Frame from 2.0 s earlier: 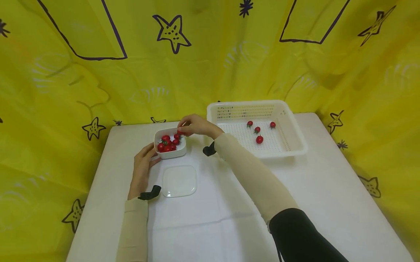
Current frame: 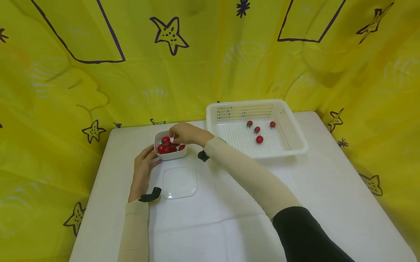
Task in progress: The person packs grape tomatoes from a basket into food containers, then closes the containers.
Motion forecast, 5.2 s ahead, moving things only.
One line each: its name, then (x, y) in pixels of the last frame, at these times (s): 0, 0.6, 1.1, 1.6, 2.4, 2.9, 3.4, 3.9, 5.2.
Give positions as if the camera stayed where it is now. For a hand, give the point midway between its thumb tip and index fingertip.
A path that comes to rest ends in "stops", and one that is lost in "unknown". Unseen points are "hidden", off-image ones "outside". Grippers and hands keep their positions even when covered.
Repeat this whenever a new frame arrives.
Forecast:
right hand: (174, 140) (188, 134) (209, 130) (230, 130) (253, 135) (255, 136) (259, 130) (261, 129) (256, 136)

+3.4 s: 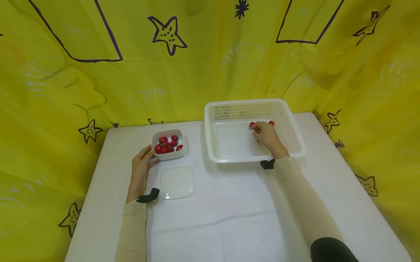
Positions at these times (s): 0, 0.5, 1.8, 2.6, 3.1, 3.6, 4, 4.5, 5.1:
red grape tomato: (258, 130) (257, 131) (251, 135) (245, 130) (233, 124) (213, 127) (198, 127) (182, 136) (174, 141)
right hand: (257, 131) (259, 130) (253, 136) (247, 132) (236, 126) (216, 129) (201, 129) (183, 136) (175, 141)

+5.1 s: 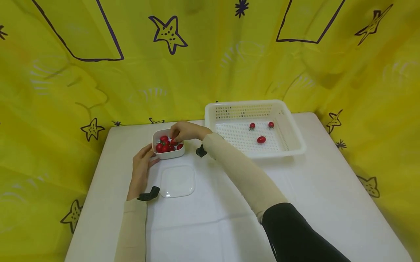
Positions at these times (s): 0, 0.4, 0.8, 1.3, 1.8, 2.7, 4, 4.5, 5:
right hand: (175, 140) (173, 145) (172, 144) (175, 138) (190, 123) (239, 112) (271, 122) (270, 129) (269, 129)

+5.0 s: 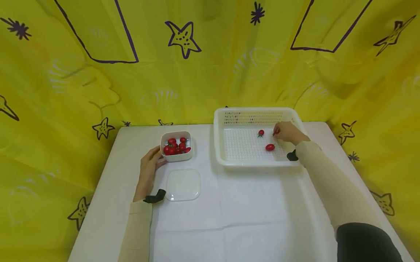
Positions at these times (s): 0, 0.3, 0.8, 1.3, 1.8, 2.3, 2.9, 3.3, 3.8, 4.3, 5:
red grape tomato: (277, 132) (276, 129) (269, 124) (261, 128) (244, 130) (221, 136) (193, 139) (184, 140) (183, 141) (181, 145) (182, 146)
right hand: (279, 136) (277, 133) (270, 128) (262, 129) (246, 130) (223, 134) (194, 138) (183, 140) (181, 144) stops

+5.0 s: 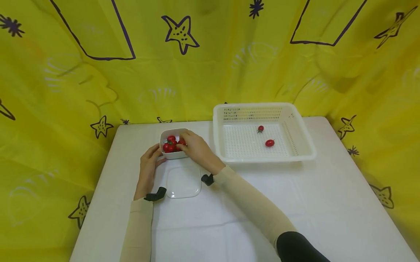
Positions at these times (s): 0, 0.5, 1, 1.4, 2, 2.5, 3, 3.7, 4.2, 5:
large red grape tomato: (270, 143) (270, 143) (270, 143) hidden hidden hidden hidden hidden (257, 136) (244, 138)
right hand: (182, 144) (202, 142) (236, 137) (260, 137) (265, 140) (267, 141) (267, 142) (265, 143) (257, 142) (243, 143)

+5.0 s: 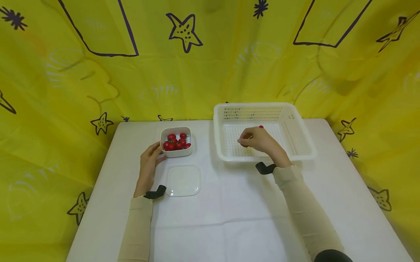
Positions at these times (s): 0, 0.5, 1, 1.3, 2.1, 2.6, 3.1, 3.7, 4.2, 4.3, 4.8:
large red grape tomato: (245, 138) (229, 134) (209, 129) (197, 126) (178, 132) (176, 137) (178, 138) stops
right hand: (244, 143) (228, 130) (209, 124) (198, 120) (179, 127) (177, 132) (177, 135) (180, 121) (198, 111) (203, 110) (224, 112)

